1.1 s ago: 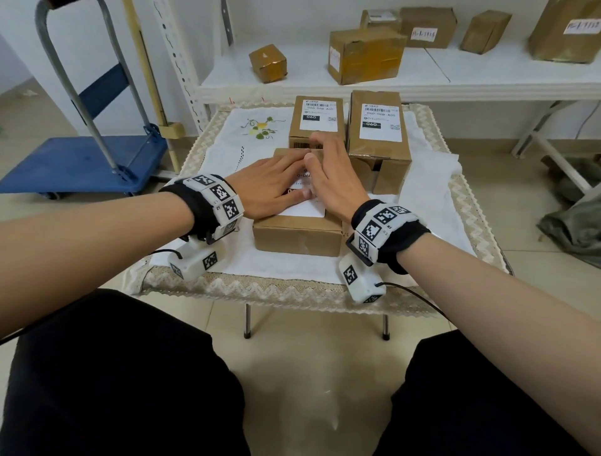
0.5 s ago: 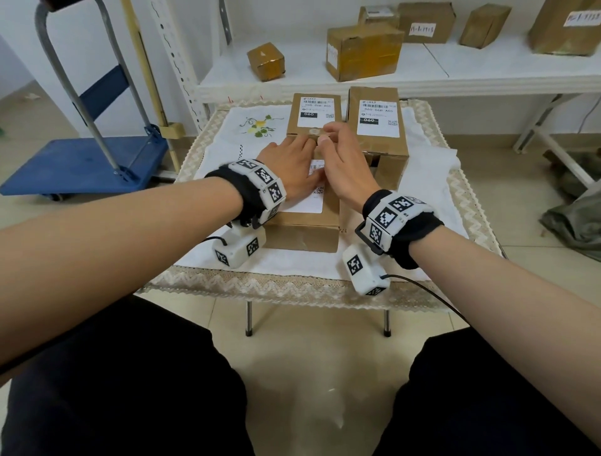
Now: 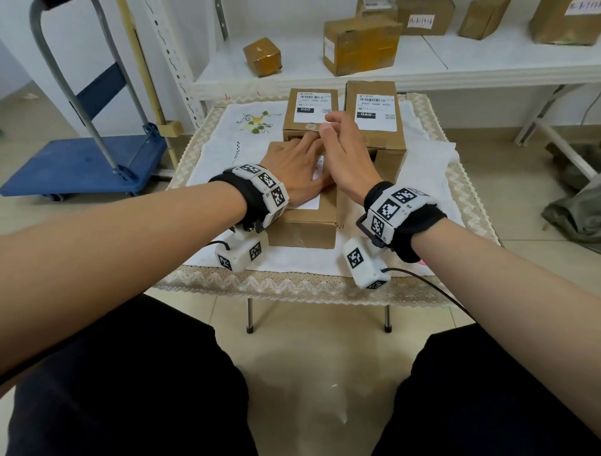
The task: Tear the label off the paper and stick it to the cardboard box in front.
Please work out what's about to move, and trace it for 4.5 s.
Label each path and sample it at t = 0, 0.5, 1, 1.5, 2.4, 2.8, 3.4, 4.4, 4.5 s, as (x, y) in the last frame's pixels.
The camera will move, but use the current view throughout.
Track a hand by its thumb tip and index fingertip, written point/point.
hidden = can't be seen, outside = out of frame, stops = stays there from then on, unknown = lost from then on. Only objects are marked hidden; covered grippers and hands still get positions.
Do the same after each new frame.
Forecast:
left hand: (336, 168)/(327, 142) (345, 181)/(333, 146) (323, 160)/(312, 150) (339, 171)/(326, 150) (299, 172)/(289, 149) (280, 162)/(272, 140) (286, 154)/(271, 138) (305, 146)/(286, 134) (304, 145)/(285, 133)
right hand: (326, 124)/(326, 114) (325, 121)/(324, 114) (324, 120)/(324, 114) (324, 121)/(325, 113) (318, 136)/(319, 125) (317, 140)/(318, 127) (323, 165)/(312, 130) (314, 158)/(318, 133) (315, 159)/(317, 134)

